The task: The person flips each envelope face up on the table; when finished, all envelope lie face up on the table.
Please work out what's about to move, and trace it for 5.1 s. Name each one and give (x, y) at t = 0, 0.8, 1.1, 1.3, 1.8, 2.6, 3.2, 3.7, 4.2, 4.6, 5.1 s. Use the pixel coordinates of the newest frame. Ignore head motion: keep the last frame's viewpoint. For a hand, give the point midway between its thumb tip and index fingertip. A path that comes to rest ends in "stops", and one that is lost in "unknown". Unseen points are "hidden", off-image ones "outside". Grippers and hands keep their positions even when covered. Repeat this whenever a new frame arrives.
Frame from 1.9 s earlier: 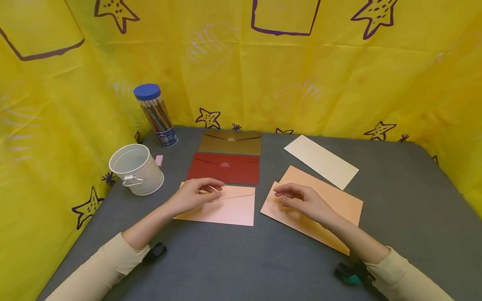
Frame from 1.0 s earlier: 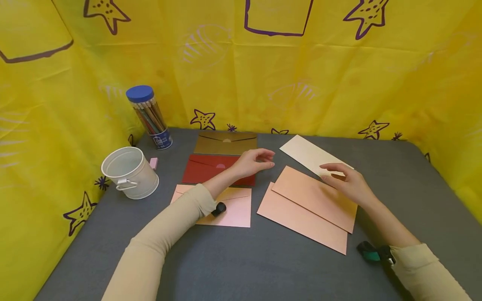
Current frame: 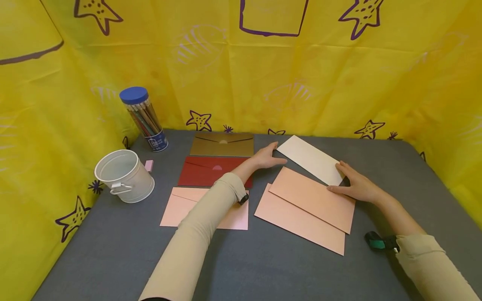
cream envelope: (313, 161) (314, 162) (314, 162) (314, 162) (317, 162) (312, 157) (311, 156) (307, 153) (298, 148) (295, 147) (293, 148)
left hand: (280, 150) (278, 150) (281, 151) (282, 151) (282, 151) (277, 142) (273, 153) (269, 153) (261, 150) stops

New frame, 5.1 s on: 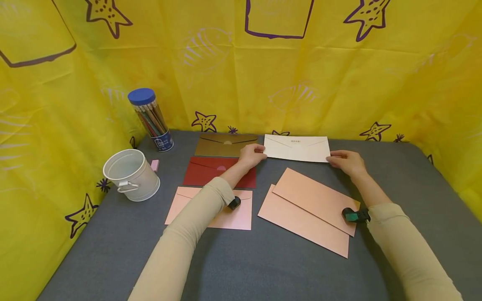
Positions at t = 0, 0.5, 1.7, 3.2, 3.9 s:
left hand: (264, 152) (264, 152) (265, 153) (283, 189) (282, 189)
right hand: (328, 156) (326, 155) (328, 158) (330, 209) (330, 209)

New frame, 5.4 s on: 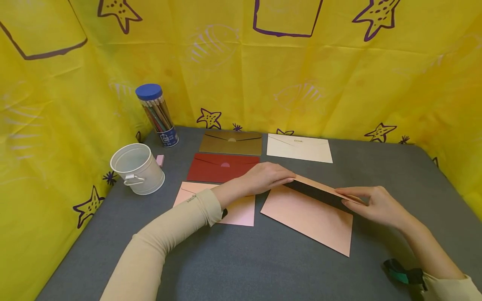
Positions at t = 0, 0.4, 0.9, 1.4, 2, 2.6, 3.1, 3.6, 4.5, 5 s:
peach envelope: (320, 187) (317, 182) (312, 182) (310, 180) (310, 179) (302, 172) stops
left hand: (291, 181) (288, 175) (279, 170) (272, 173) (267, 183) (264, 172) (263, 174) stops
right hand: (340, 198) (343, 192) (339, 184) (340, 184) (339, 195) (336, 182) (334, 183) (333, 185) stops

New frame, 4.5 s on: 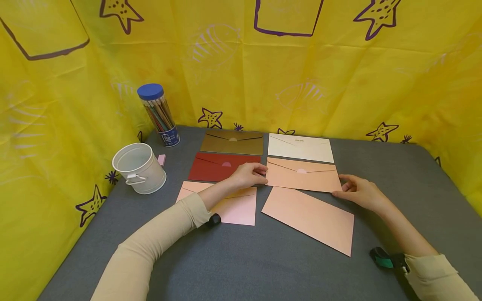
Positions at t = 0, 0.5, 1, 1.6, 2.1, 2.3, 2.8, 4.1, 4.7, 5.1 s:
pink envelope: (309, 218) (309, 218) (309, 218) (309, 218) (308, 217) (309, 217) (309, 216) (314, 214) (312, 206) (312, 197)
left hand: (266, 176) (265, 176) (273, 198) (275, 211) (275, 210) (275, 210) (274, 213) (278, 210) (275, 203) (272, 191)
right hand: (335, 186) (337, 187) (333, 203) (328, 227) (329, 228) (329, 228) (328, 229) (336, 229) (340, 217) (347, 207)

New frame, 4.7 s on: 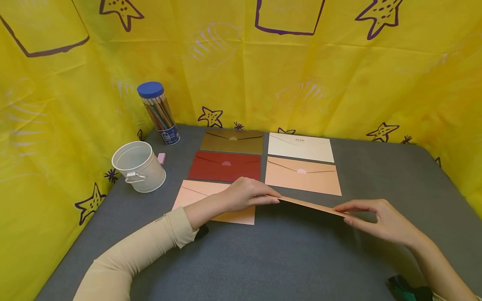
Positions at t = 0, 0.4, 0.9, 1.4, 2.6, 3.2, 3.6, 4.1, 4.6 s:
pink envelope: (312, 206) (312, 197) (308, 191) (309, 190) (304, 203) (305, 210) (307, 212) stops
left hand: (275, 203) (273, 191) (267, 187) (264, 188) (260, 196) (262, 203) (263, 205) stops
right hand: (341, 217) (347, 207) (347, 206) (344, 207) (345, 214) (346, 222) stops

